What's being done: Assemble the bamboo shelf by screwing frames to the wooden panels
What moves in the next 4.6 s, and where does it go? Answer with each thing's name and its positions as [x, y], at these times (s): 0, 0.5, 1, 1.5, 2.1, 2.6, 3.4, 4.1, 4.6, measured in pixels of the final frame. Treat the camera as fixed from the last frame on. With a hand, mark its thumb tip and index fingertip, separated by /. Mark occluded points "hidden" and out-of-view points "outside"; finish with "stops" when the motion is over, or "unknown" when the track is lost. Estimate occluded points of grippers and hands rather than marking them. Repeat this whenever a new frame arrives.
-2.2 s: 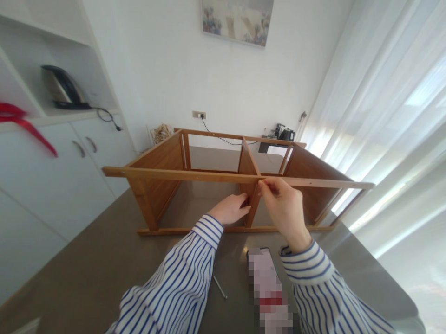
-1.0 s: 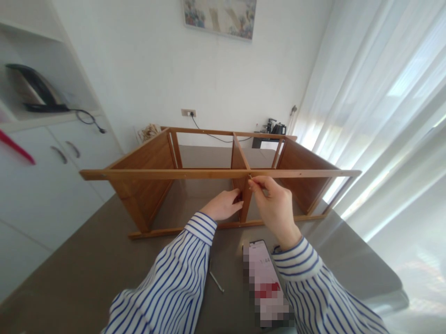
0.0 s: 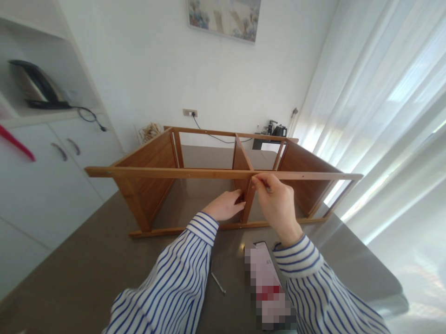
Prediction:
silver hex key: [218, 283] [218, 283] [218, 283] [218, 283] [218, 283] [218, 283] [231, 260] [257, 189] [255, 187]
right hand: [259, 180]/[254, 181] [256, 183]/[252, 182] [257, 180]/[253, 180] [255, 179]/[254, 180] [255, 180]/[253, 180] [259, 224]/[256, 227] [246, 265]/[241, 270] [262, 204]/[258, 199] [261, 193]/[258, 192]

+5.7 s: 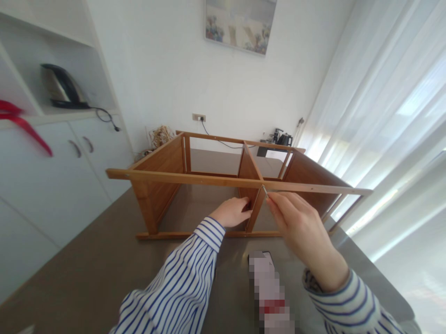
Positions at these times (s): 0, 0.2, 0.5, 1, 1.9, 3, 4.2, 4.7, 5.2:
right hand: [272, 206]/[267, 201] [276, 209]/[270, 202] [275, 208]/[274, 215] [271, 201]/[269, 206] [266, 204]/[261, 201] [273, 200]/[270, 198] [272, 208]/[268, 202] [268, 204]/[264, 195] [265, 208]/[262, 199]

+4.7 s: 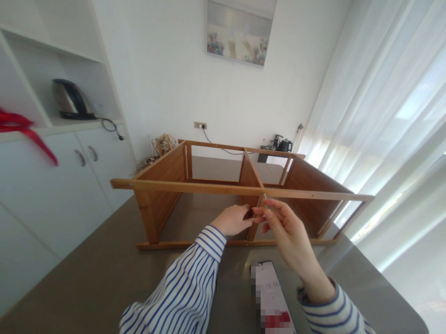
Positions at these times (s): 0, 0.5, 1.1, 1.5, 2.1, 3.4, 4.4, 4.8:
right hand: [269, 212]/[265, 203] [266, 216]/[263, 207] [271, 210]/[270, 205] [277, 207]/[271, 202] [272, 216]/[263, 207] [263, 216]/[264, 213] [272, 211]/[262, 207] [274, 214]/[265, 203]

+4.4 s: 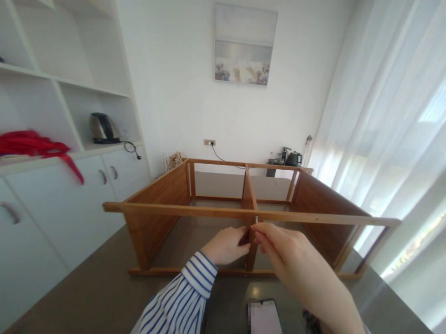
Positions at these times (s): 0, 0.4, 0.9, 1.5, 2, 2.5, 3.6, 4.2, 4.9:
right hand: [263, 241]/[252, 236] [265, 244]/[256, 231] [266, 242]/[271, 256] [260, 240]/[258, 250] [260, 238]/[255, 236] [256, 245]/[250, 232] [264, 233]/[267, 253] [262, 239]/[259, 245] [265, 247]/[254, 231]

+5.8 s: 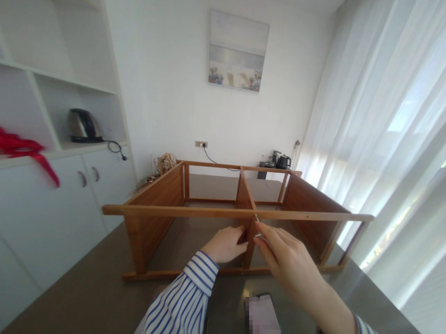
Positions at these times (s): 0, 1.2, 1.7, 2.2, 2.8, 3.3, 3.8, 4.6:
right hand: [261, 243]/[255, 227] [262, 235]/[261, 232] [266, 241]/[258, 227] [264, 240]/[254, 225] [256, 240]/[252, 235] [260, 245]/[255, 229] [256, 240]/[256, 238] [257, 237]/[260, 233]

